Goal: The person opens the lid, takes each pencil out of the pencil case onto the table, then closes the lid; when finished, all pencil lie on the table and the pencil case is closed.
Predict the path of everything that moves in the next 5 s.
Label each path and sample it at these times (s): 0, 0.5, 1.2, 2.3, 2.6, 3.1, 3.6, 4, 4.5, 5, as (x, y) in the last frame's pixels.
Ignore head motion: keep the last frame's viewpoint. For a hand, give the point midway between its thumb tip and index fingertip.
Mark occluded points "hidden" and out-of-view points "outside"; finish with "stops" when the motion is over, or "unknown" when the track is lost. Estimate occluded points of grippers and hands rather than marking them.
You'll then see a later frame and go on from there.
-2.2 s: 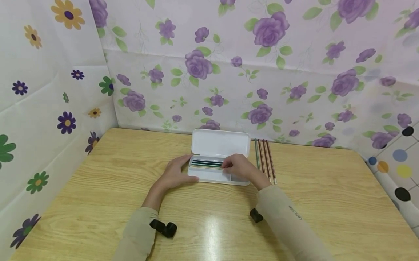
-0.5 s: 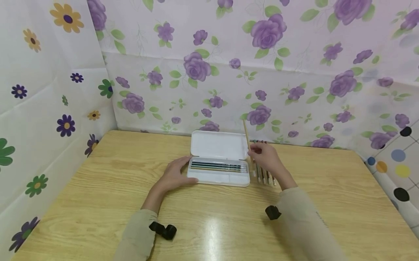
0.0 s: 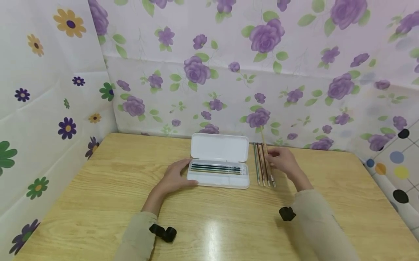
tan yellow pencil: (265, 153) (276, 162) (275, 166) stops
right hand: (263, 154) (272, 161) (272, 165) (257, 156) (244, 159) (228, 165) (224, 166) stops

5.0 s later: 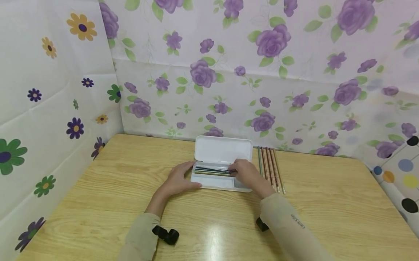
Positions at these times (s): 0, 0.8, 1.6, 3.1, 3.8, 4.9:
dark green pencil: (221, 170) (224, 157) (248, 150) (284, 171) stops
right hand: (227, 172) (228, 164) (247, 154) (280, 173) (280, 169) (238, 168)

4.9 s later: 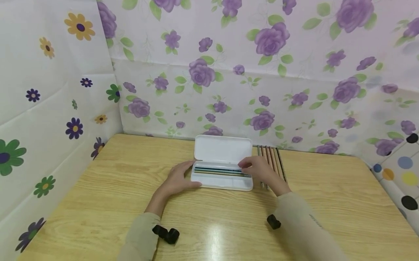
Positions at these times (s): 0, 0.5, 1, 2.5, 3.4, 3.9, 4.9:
teal pencil: (221, 170) (221, 169) (220, 169) (245, 147) (285, 156) (293, 170) (289, 170)
right hand: (237, 167) (230, 171) (229, 172) (243, 157) (280, 162) (289, 172) (288, 169)

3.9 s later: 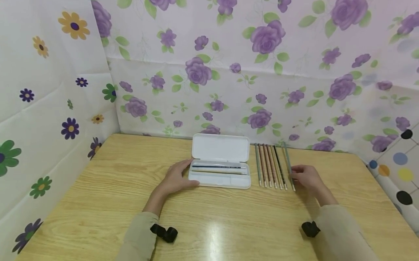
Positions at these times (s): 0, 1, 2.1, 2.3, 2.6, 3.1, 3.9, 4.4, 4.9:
yellow pencil: (218, 173) (218, 173) (218, 173) (218, 173) (218, 172) (219, 170) (221, 160) (240, 151) (271, 150)
right hand: (286, 170) (285, 167) (225, 169) (225, 169) (225, 170) (226, 168) (227, 163) (240, 155) (267, 154)

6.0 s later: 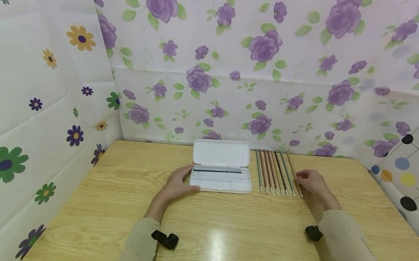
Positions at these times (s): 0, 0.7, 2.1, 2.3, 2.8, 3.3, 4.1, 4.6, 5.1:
dark blue pencil: (220, 171) (220, 171) (219, 176) (219, 176) (219, 175) (219, 173) (251, 153) (281, 162) (297, 171)
right hand: (291, 176) (281, 163) (226, 174) (226, 175) (225, 173) (225, 171) (250, 158) (276, 164) (293, 171)

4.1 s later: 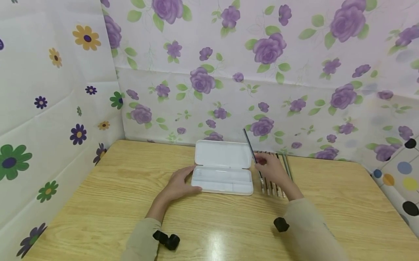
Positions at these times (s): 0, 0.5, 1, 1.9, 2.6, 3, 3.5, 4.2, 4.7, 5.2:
dark blue pencil: (253, 154) (283, 164) (299, 173) (298, 177) stops
dark blue-gray pencil: hidden hidden hidden hidden hidden hidden hidden (220, 179) (221, 177) (226, 167)
right hand: (252, 160) (278, 166) (294, 173) (295, 178) (292, 173) (262, 167) (229, 173) (224, 178) (225, 177) (230, 169)

